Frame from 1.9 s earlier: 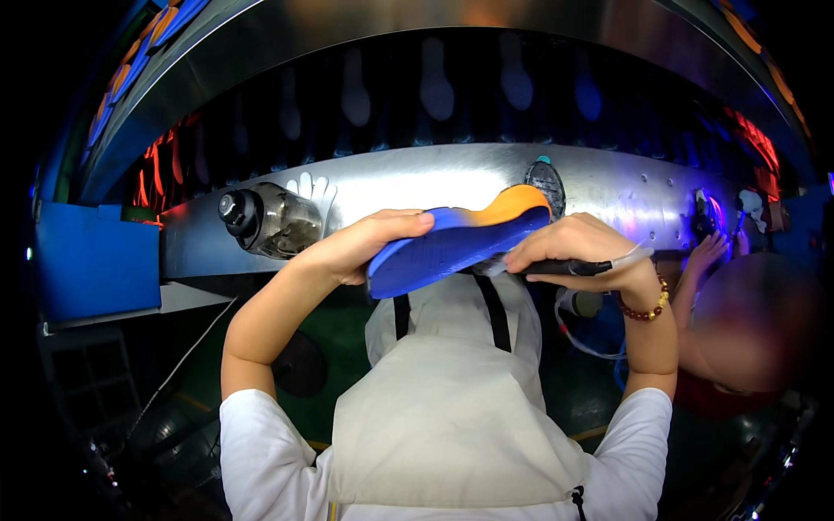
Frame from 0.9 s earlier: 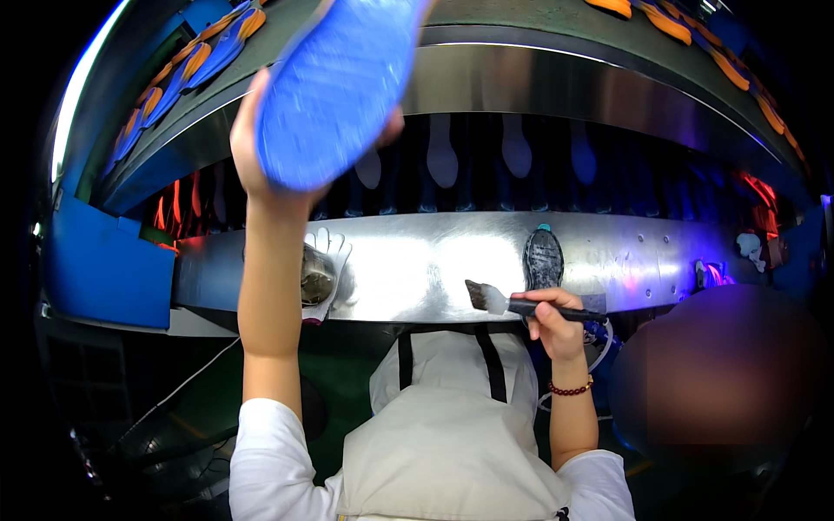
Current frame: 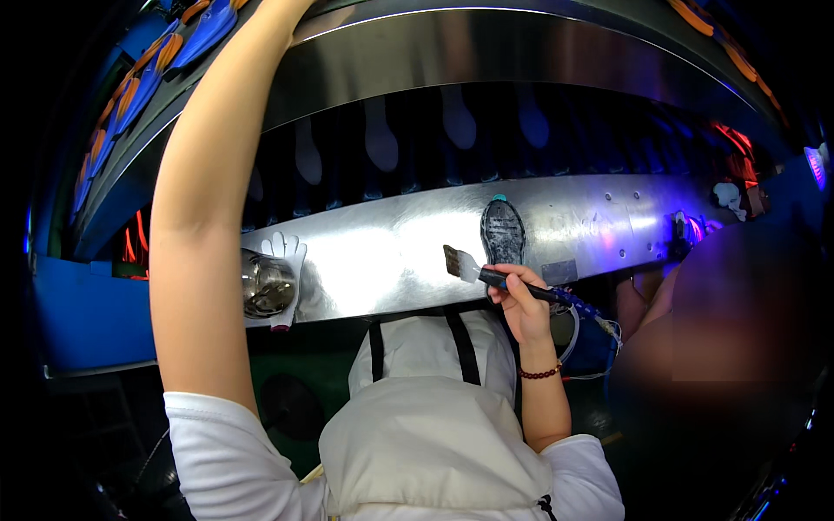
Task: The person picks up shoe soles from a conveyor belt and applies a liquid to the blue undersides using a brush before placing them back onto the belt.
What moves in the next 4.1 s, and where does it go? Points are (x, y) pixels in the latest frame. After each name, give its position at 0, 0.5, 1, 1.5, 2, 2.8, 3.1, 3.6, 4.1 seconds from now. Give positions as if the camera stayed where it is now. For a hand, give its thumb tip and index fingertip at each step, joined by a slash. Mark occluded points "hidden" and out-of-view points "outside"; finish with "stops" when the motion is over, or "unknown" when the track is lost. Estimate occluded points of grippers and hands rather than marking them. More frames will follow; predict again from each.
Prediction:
black-handled glue brush: (499, 279) (507, 262) (469, 240) (431, 325) (444, 317) (454, 334) (449, 309) (454, 325) (484, 350)
blue and orange shoe sole: (325, 15) (290, 86) (410, 276) (379, 259) (392, 280) (321, 249) (345, 224) (439, 260) (430, 315)
left hand: outside (259, 164)/(275, 116) (354, 256)/(434, 254) (329, 245)/(397, 237) (328, 254)/(396, 238) (254, 254)/(346, 214) (279, 238)/(369, 195) (367, 273)/(418, 254) (386, 295)/(421, 302)
right hand: (510, 277)/(497, 267) (510, 273)/(507, 249) (465, 241)/(459, 227) (417, 319)/(408, 307) (434, 332)/(421, 317) (440, 350)/(425, 332) (453, 316)/(440, 294) (443, 341)/(434, 324) (473, 377)/(456, 364)

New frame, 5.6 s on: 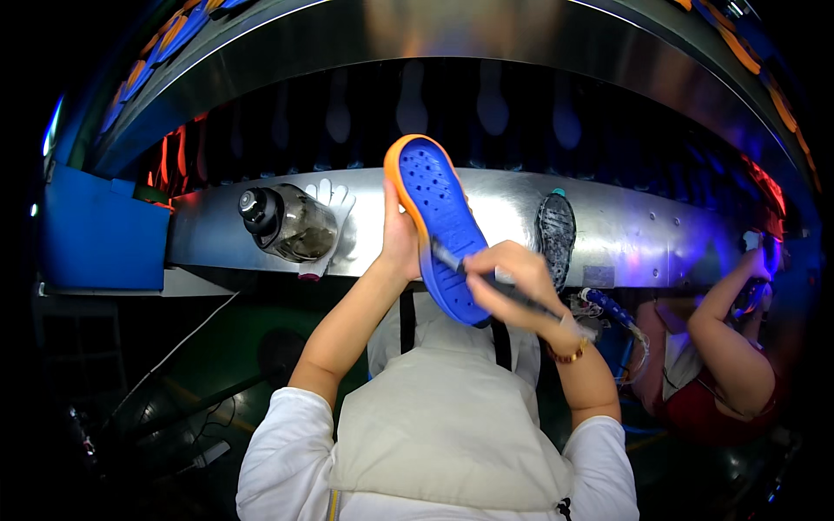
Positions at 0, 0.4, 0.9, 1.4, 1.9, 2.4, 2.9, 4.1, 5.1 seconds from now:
black-handled glue brush: (502, 285) (497, 297) (515, 307) (495, 308) (500, 306) (516, 317) (536, 340) (560, 240) (587, 105)
blue and orange shoe sole: (439, 229) (424, 224) (402, 200) (454, 159) (470, 162) (508, 209) (500, 272) (477, 215) outside
left hand: (382, 179)/(455, 180) (351, 169)/(440, 159) (312, 157)/(413, 138) (383, 191)/(446, 166) (395, 186)/(450, 169) (435, 183)/(489, 195) (480, 242)/(494, 259) (436, 192)/(469, 203) outside
right hand: (477, 280)/(474, 268) (469, 300)/(463, 282) (508, 327)/(501, 308) (486, 320)/(481, 300) (491, 318)/(484, 298) (506, 335)/(502, 314) (517, 347)/(502, 338) (541, 233)/(540, 218) (579, 96)/(601, 46)

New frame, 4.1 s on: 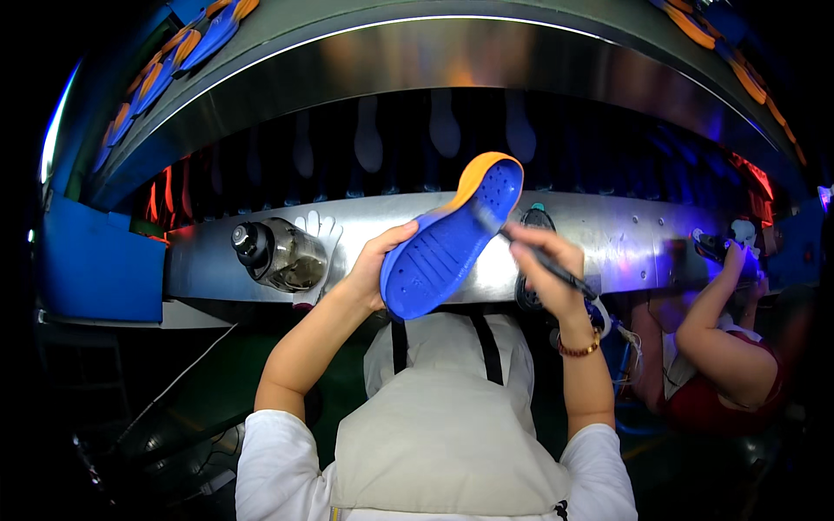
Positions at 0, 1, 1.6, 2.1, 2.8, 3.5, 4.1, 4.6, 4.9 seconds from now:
black-handled glue brush: (534, 253) (551, 119) (551, 120) (550, 121) (572, 232) (538, 235) (499, 307) (518, 298) (528, 303)
blue and orange shoe sole: (452, 237) outside stops
blue and orange shoe sole: hidden outside outside outside (498, 80) (478, 271) (444, 246) (464, 258) (453, 239)
left hand: (410, 219)/(445, 226) outside outside outside (442, 156)/(456, 114) (426, 235)/(505, 247) (393, 222)/(462, 225) (406, 223)/(477, 218) (385, 217)/(482, 219)
right hand: (515, 248)/(513, 234) (544, 111)/(558, 59) (553, 90)/(557, 66) (559, 88)/(559, 65) (557, 224)/(556, 213) (534, 231)/(525, 219) (480, 307)/(476, 294) (495, 309)/(482, 294) (506, 317)/(493, 300)

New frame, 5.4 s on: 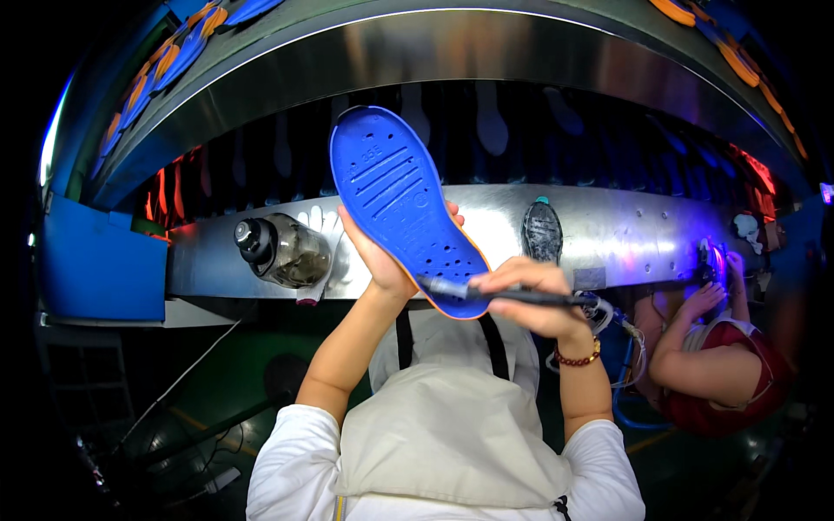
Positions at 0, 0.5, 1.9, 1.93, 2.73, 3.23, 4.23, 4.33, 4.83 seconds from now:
black-handled glue brush: (508, 294) (527, 305) (536, 319) (543, 320) (529, 275) (515, 296) (498, 308) (508, 306) (517, 306)
blue and orange shoe sole: (404, 215) (396, 203) (476, 274) (471, 273) (424, 227) (434, 242) (459, 188) (452, 183) (466, 177)
left hand: (332, 208)/(432, 184) (317, 190)/(420, 169) (430, 239)/(456, 260) (424, 238)/(452, 258) (370, 194)/(430, 191) (381, 200)/(457, 197) (401, 211)/(458, 189) (400, 209)/(450, 188) (400, 197)/(451, 177)
right hand: (491, 310)/(482, 286) (511, 329)/(499, 307) (520, 333)/(507, 321) (524, 333)/(510, 320) (518, 288)/(510, 268) (491, 310)/(481, 298) (492, 310)/(484, 289) (495, 311)/(487, 292) (499, 316)/(491, 297)

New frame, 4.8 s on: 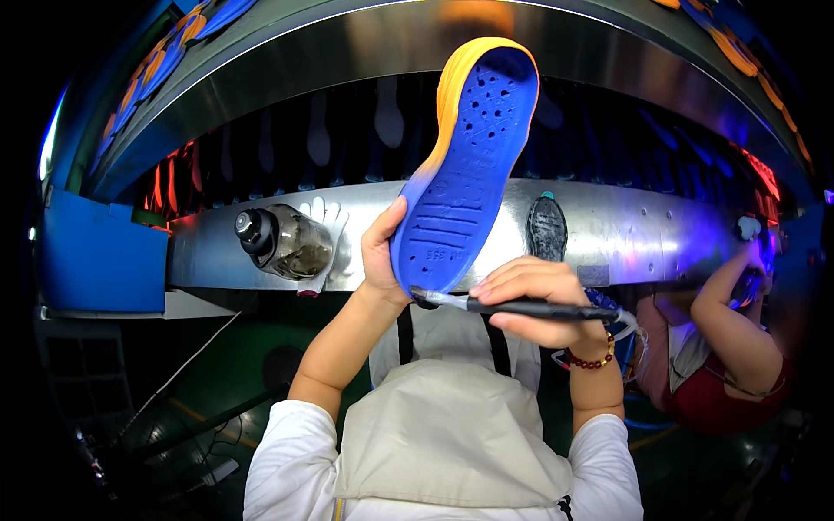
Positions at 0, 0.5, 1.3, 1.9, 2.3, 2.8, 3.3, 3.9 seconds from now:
black-handled glue brush: (513, 306) (515, 319) (555, 320) (548, 259) (561, 268) (544, 267) (548, 279) (562, 275)
blue and orange shoe sole: (465, 172) (505, 226) (477, 270) (459, 210) outside outside stops
left hand: (397, 192)/(450, 171) (432, 207)/(479, 217) (444, 244)/(462, 256) (400, 200)/(443, 200) outside outside outside outside
right hand: (494, 315)/(487, 297) (494, 328)/(484, 312) (535, 326)/(521, 310) (544, 254)/(537, 237) (567, 266)/(552, 256) (543, 262)/(532, 256) (553, 274)/(542, 268) (568, 269)/(556, 263)

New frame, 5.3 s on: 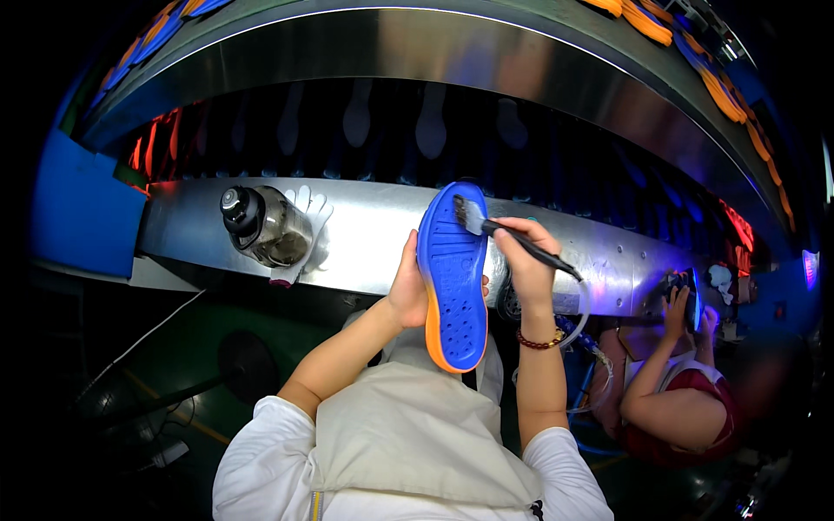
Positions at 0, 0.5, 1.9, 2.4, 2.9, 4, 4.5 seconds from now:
black-handled glue brush: (513, 237) (492, 306) (506, 302) (502, 286) (502, 332) (518, 336) (492, 278)
blue and orange shoe sole: (453, 276) (431, 270) (412, 205) (475, 190) (496, 274) (438, 263) (443, 262)
left hand: (409, 228)/(478, 245) (388, 221)/(457, 243) (332, 175)/(444, 183) (385, 205)/(465, 207) (444, 257)/(474, 258) (352, 209)/(402, 224) (398, 209)/(461, 220)
right hand: (496, 236)/(494, 225) (476, 312)/(472, 297) (493, 324)/(490, 306) (507, 298)/(500, 275) (484, 342)/(476, 325) (506, 344)/(498, 326) (477, 284)/(478, 267)

